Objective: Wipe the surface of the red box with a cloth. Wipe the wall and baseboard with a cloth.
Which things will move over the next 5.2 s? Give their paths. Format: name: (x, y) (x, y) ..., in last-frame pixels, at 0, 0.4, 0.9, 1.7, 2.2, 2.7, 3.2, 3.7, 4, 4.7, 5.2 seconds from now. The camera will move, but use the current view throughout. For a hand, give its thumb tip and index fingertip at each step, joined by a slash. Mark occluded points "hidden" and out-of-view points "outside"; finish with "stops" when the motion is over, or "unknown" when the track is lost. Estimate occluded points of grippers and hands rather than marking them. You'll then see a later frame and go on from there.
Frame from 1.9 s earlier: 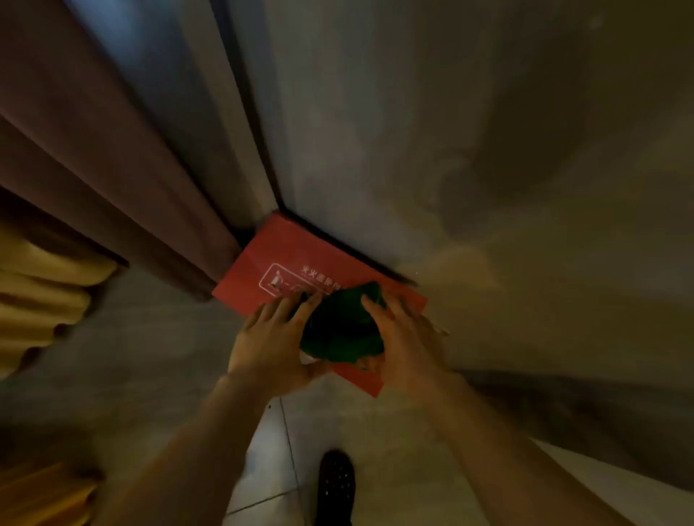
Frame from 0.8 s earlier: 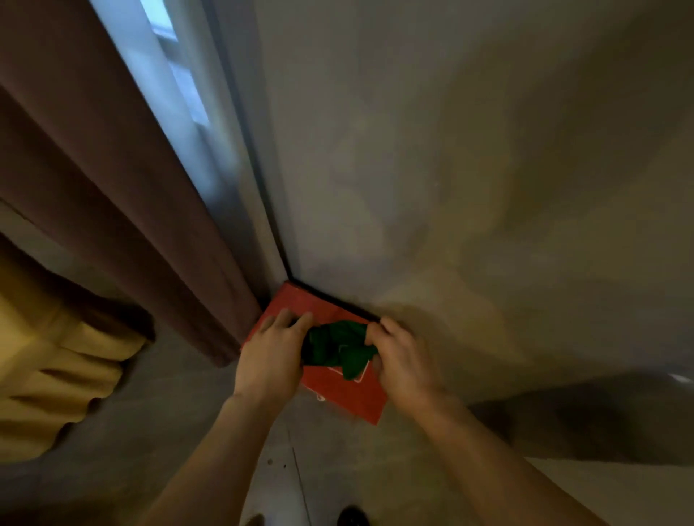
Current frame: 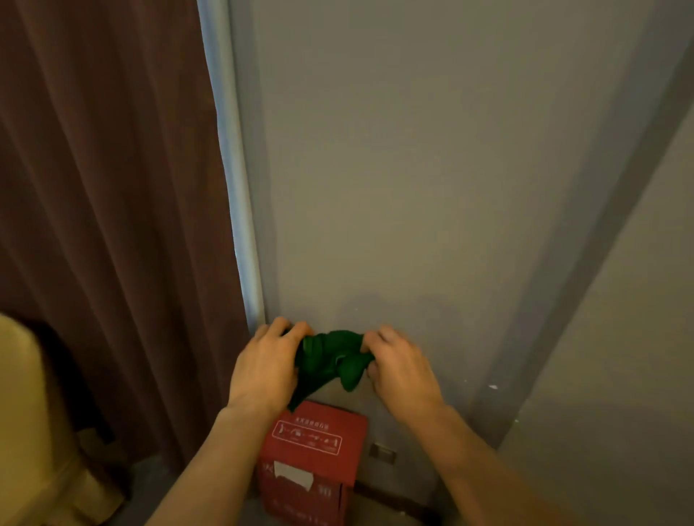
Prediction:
green cloth: (329, 360) (378, 342) (522, 363) (476, 415) (439, 471) (415, 525) outside outside outside (394, 525) (390, 520)
left hand: (288, 366)/(310, 336) (332, 342)/(358, 310) (464, 354)/(500, 325) (439, 416)/(460, 393) (415, 474)/(426, 454) (399, 525)/(406, 507) outside/(399, 518) outside/(406, 521) outside/(393, 515) outside/(380, 516) outside/(378, 518)
right hand: (380, 360)/(365, 348) (446, 348)/(430, 331) (602, 378)/(575, 344) (518, 431)/(505, 408) (464, 484)/(457, 467) outside/(430, 525) outside (402, 525)/(402, 518) outside/(417, 525) outside/(390, 515) (397, 525)/(390, 512)

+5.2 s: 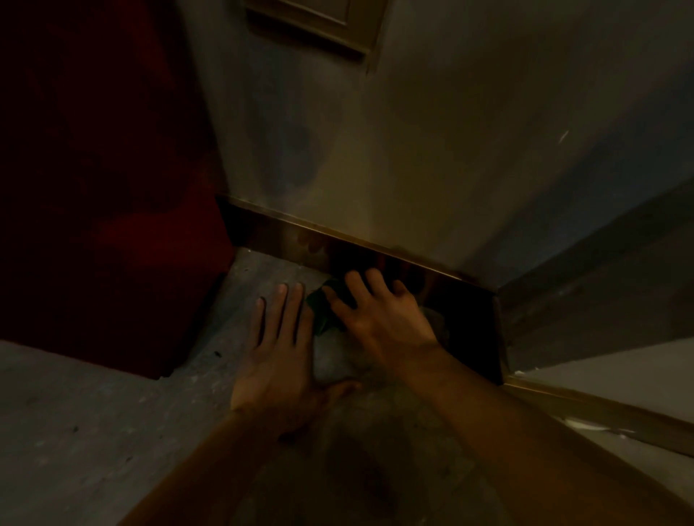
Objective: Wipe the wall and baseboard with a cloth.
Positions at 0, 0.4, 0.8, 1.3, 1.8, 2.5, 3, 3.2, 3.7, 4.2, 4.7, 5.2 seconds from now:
green cloth: (338, 306) (355, 312) (396, 324) (341, 302) (396, 322) (426, 389) (569, 488) outside outside outside outside (640, 500)
left hand: (359, 375)/(305, 301) (359, 379)/(320, 298) (359, 382)/(322, 297) (359, 381)/(319, 306) (361, 378)/(323, 298) (400, 380)/(435, 325) (480, 445)/(540, 421) (528, 474)/(594, 449) outside outside outside outside/(591, 451)
right hand: (357, 317)/(340, 288) (372, 317)/(354, 286) (419, 342)/(411, 320) (355, 306)/(346, 291) (415, 331)/(404, 316) (430, 393)/(452, 336) outside/(635, 478) outside outside outside outside (646, 507)/(662, 480)

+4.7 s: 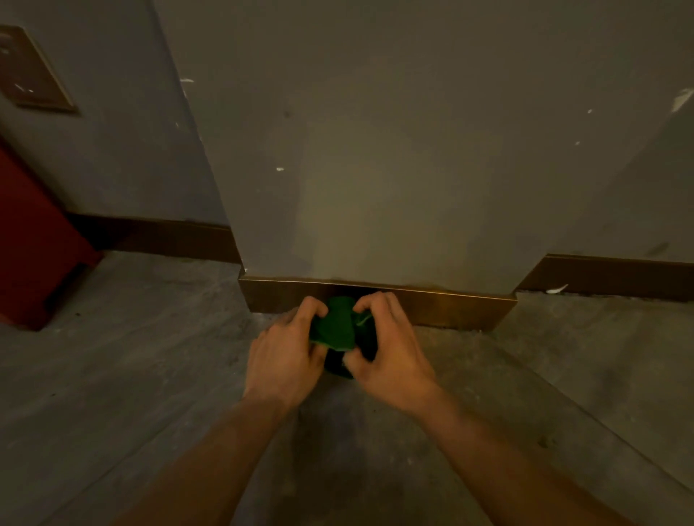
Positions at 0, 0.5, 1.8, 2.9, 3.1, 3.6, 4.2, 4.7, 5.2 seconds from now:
green cloth: (343, 332) (339, 335) (361, 342) (442, 347) (460, 351) (470, 374) (553, 408) (639, 333) outside
left hand: (322, 346)/(326, 318) (347, 372)/(310, 313) (356, 382)/(306, 324) (357, 382)/(305, 322) (362, 378)/(321, 319) (466, 416)/(460, 321) (505, 386)/(535, 360) (585, 324)/(609, 292) (687, 229)/outside
right hand: (351, 349)/(355, 312) (355, 344)/(341, 315) (389, 338)/(371, 319) (473, 364)/(457, 331) (481, 368)/(472, 330) (491, 389)/(487, 348) (589, 437)/(598, 383) (678, 366)/(682, 310) outside

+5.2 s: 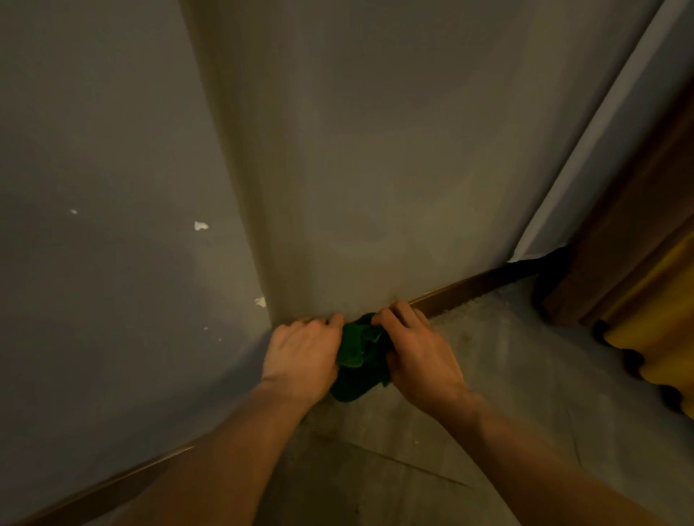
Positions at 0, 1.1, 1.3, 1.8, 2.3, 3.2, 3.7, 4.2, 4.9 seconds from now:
green cloth: (361, 356) (379, 355) (376, 352) (374, 362) (350, 371) (375, 352) (394, 349) (406, 335) (382, 355)
left hand: (335, 347)/(339, 324) (364, 365)/(359, 349) (366, 367)/(357, 349) (379, 383)/(338, 350) (382, 395)/(340, 370) (381, 393)/(336, 363) (382, 394)/(337, 363) (379, 398)/(336, 359) (352, 372)/(360, 355)
right hand: (393, 357)/(374, 327) (393, 353)/(380, 335) (377, 357)/(373, 335) (384, 362)/(376, 335) (370, 380)/(339, 361) (380, 352)/(371, 349) (411, 349)/(390, 339) (410, 341)/(406, 315) (392, 351)/(389, 335)

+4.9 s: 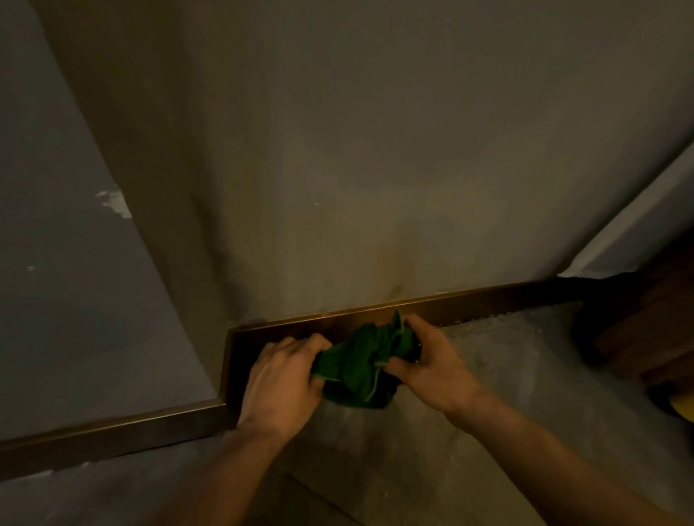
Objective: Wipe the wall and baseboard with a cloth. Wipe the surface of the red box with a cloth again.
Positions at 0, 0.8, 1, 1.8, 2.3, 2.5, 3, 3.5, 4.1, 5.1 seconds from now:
green cloth: (363, 363) (370, 370) (388, 378) hidden hidden hidden hidden hidden hidden hidden
left hand: (315, 378)/(332, 356) (308, 363)/(317, 347) (306, 369)/(318, 352) unknown
right hand: (379, 361)/(379, 336) (403, 389)/(406, 344) (431, 407)/(431, 341) unknown

